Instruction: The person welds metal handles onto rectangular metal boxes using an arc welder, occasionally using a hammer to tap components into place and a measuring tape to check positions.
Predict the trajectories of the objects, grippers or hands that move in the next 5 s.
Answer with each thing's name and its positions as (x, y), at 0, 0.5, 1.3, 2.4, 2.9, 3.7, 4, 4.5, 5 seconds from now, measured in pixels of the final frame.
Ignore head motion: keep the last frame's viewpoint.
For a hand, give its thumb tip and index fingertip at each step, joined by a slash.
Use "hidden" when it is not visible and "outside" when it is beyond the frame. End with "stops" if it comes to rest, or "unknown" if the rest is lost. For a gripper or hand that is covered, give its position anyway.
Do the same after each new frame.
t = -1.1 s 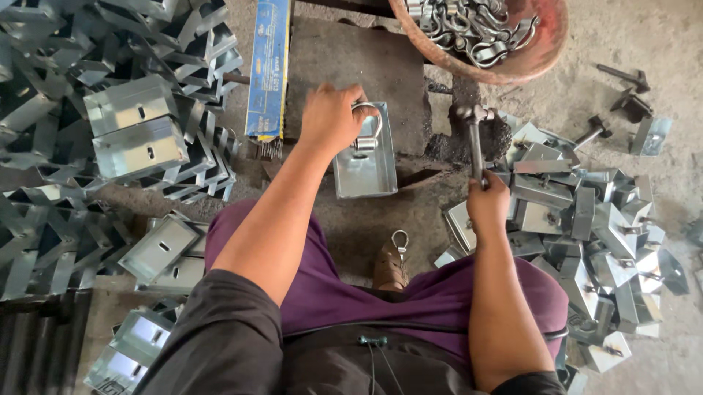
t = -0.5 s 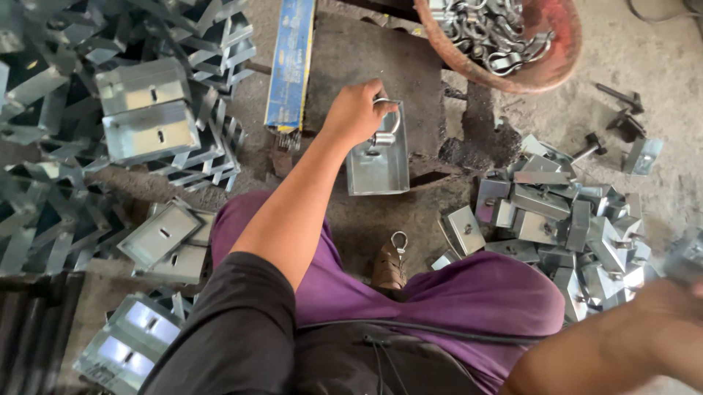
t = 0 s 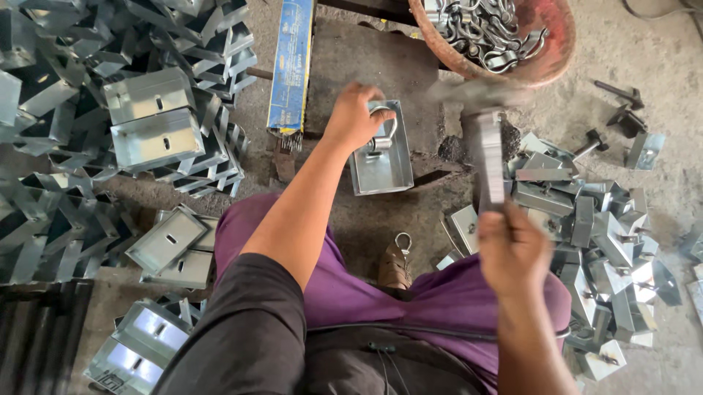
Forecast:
rectangular metal box: (381, 155) (379, 157) (380, 113) (383, 108) (375, 108) (373, 110) stops
hammer: (488, 148) (414, 185) (484, 156) (493, 170) (500, 142) (471, 155) (481, 160) (480, 169) (480, 169)
left hand: (394, 113)/(376, 96) (380, 115)/(372, 99) (371, 162)/(376, 145) (385, 95)/(384, 86) (372, 97)/(373, 80) (374, 94)/(367, 89) (369, 92)/(367, 90) (363, 97)/(362, 90) (362, 96)/(360, 91)
right hand: (491, 213)/(483, 213) (432, 221)/(438, 209) (483, 195)/(490, 173) (545, 242)/(562, 229) (495, 178)/(494, 171) (483, 192)/(489, 184) (481, 194)/(489, 183) (532, 240)/(546, 232) (529, 320)/(518, 317)

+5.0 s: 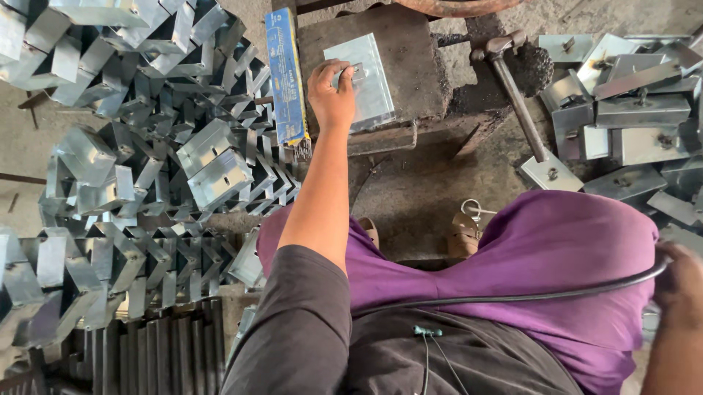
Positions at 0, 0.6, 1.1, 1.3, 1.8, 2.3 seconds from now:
welding electrode holder with rod and cable: hidden (675, 145) (530, 118) (531, 119) (526, 122) (523, 124)
left hand: (350, 70)/(345, 66) (348, 68)/(341, 64) (346, 64)/(323, 50) (346, 65)/(317, 49) (348, 67)/(313, 50) (348, 69)/(313, 53)
right hand: (655, 237)/(639, 236) (638, 108)/(651, 89) (502, 129)/(521, 114) (508, 127)/(522, 116) (505, 129)/(516, 119) (503, 131)/(513, 121)

